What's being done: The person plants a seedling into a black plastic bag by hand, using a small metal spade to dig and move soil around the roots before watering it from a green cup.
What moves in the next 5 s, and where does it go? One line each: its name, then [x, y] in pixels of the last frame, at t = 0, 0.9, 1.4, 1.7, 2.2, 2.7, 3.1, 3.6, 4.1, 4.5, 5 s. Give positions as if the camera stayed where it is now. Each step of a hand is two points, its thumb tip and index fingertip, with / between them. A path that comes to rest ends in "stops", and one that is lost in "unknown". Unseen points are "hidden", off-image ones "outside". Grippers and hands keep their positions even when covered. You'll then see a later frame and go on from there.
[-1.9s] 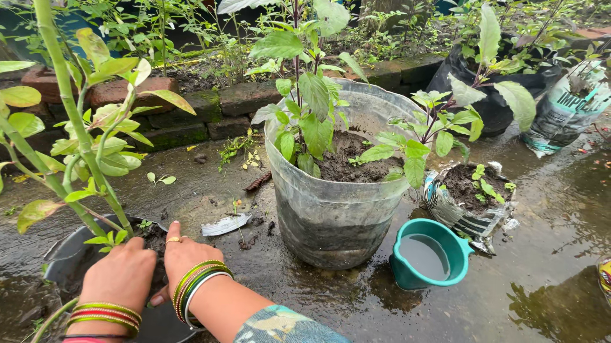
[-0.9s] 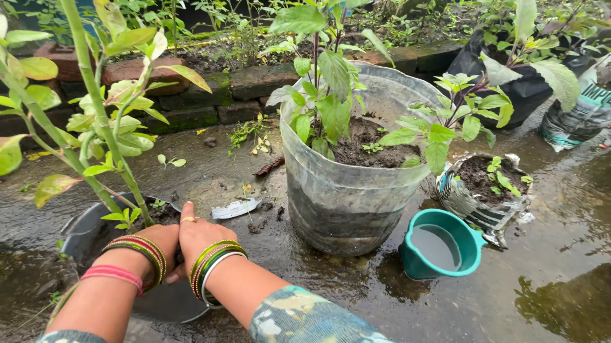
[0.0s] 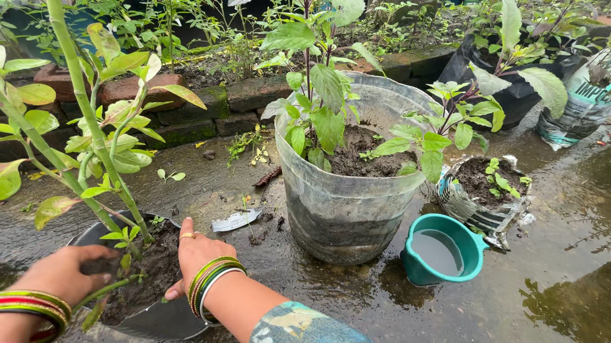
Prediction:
left hand: [103, 283]/[110, 259] [122, 277]/[118, 260] [127, 265]/[115, 251] [114, 273]/[104, 262] [151, 301]/[176, 271] [155, 276]/[161, 258] [150, 253]/[154, 244] [144, 251]/[148, 249] [164, 253]/[162, 250] [183, 236]/[160, 220] [181, 229]/[167, 215]
right hand: [164, 304]/[193, 216] [163, 306]/[192, 220] [166, 305]/[195, 221] [164, 304]/[194, 220] [167, 302]/[193, 218] [167, 301]/[193, 219] [164, 300]/[193, 217] [164, 302]/[192, 218] [175, 286]/[191, 215] [167, 303]/[192, 221] [170, 299]/[189, 221]

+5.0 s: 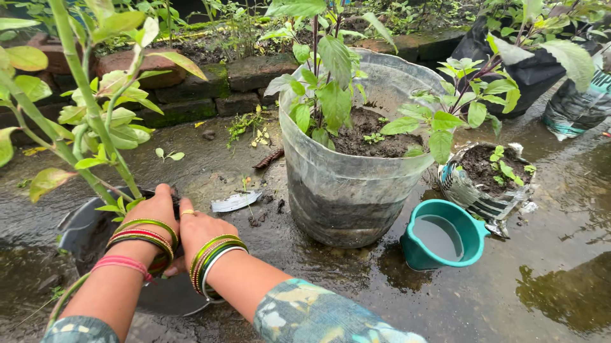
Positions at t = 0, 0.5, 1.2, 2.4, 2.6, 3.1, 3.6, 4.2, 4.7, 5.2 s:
thin green seedling stem with leaves: [67, 295] [67, 295] hidden hidden hidden [57, 253] [46, 258] [46, 258] [53, 248] [66, 215]
left hand: [180, 209]/[166, 195] [178, 224]/[175, 211] [125, 230]/[146, 218] [131, 272]/[147, 267] [124, 280]/[137, 273] [102, 288]/[105, 275] [136, 285]/[107, 269] [136, 292]/[117, 282] [137, 276]/[100, 269] [136, 263]/[107, 261]
right hand: [170, 278]/[189, 201] [182, 261]/[195, 192] [165, 280]/[196, 202] [166, 277]/[193, 224] stops

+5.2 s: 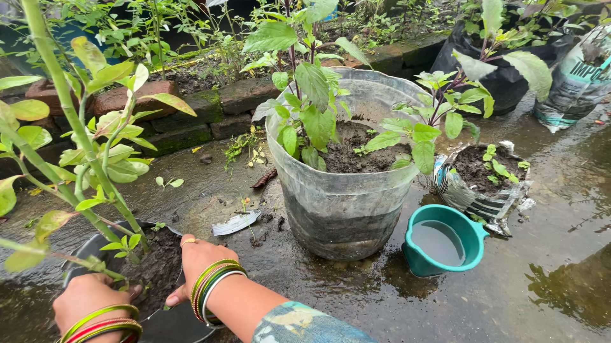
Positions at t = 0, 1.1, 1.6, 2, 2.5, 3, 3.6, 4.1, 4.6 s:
thin green seedling stem with leaves: [62, 256] [71, 253] [68, 259] [76, 255] [69, 257] [69, 253] [62, 259] [68, 261] [68, 251]
left hand: [139, 293]/[110, 295] [107, 298]/[106, 283] [124, 267]/[126, 262] [117, 256]/[121, 247] [96, 271]/[107, 249] [100, 290]/[109, 268] [105, 303]/[103, 278] [109, 302]/[97, 274] [108, 278]/[108, 259]

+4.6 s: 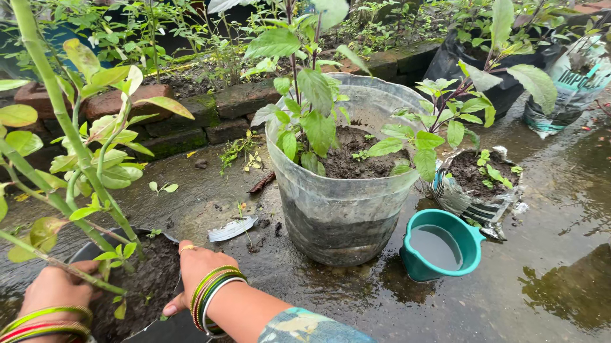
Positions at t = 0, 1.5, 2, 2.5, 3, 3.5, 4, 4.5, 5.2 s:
thin green seedling stem with leaves: [57, 263] [67, 236] [58, 238] [72, 240] [60, 244] [60, 244] [60, 244] [60, 244] [46, 230]
left hand: [99, 289]/[99, 269] [122, 253]/[132, 248] [111, 236]/[124, 240] [102, 224]/[121, 233] [83, 275]/[88, 265] [169, 247]/[169, 239] [193, 241]/[167, 240] [176, 259]/[175, 249] [119, 301]/[102, 273]

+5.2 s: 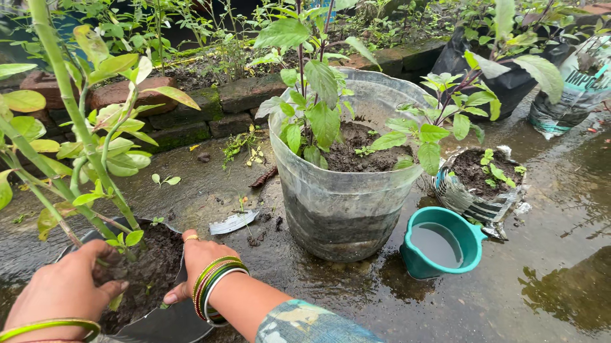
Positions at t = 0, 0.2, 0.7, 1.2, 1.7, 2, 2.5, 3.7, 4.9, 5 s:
thin green seedling stem with leaves: [55, 213] [58, 228] stops
left hand: [123, 288]/[107, 261] [135, 283]/[127, 258] [139, 274]/[147, 267] [155, 297]/[181, 260] [170, 305]/[169, 291] [106, 321]/[125, 304] [111, 291]/[113, 286] [130, 325]/[101, 302] [107, 283]/[101, 277] [111, 278]/[105, 267]

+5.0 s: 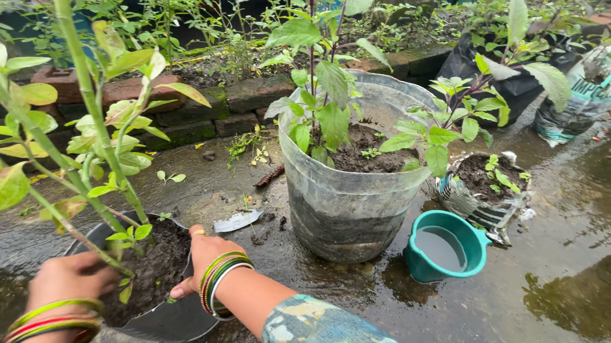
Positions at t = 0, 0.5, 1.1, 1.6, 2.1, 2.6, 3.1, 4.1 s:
left hand: [112, 274]/[107, 262] [82, 251]/[65, 249] [112, 192]/[102, 189] [403, 177]/[399, 173] [411, 237]/[409, 237] [389, 250]/[385, 247] [419, 249]/[405, 242] [405, 239]/[398, 244]
right hand: [171, 301]/[202, 239] [181, 296]/[209, 239] [218, 228]/[219, 209] [401, 147]/[393, 146] [425, 199]/[421, 203] [420, 224]/[416, 213] [419, 227]/[416, 217] [424, 218]/[419, 208]

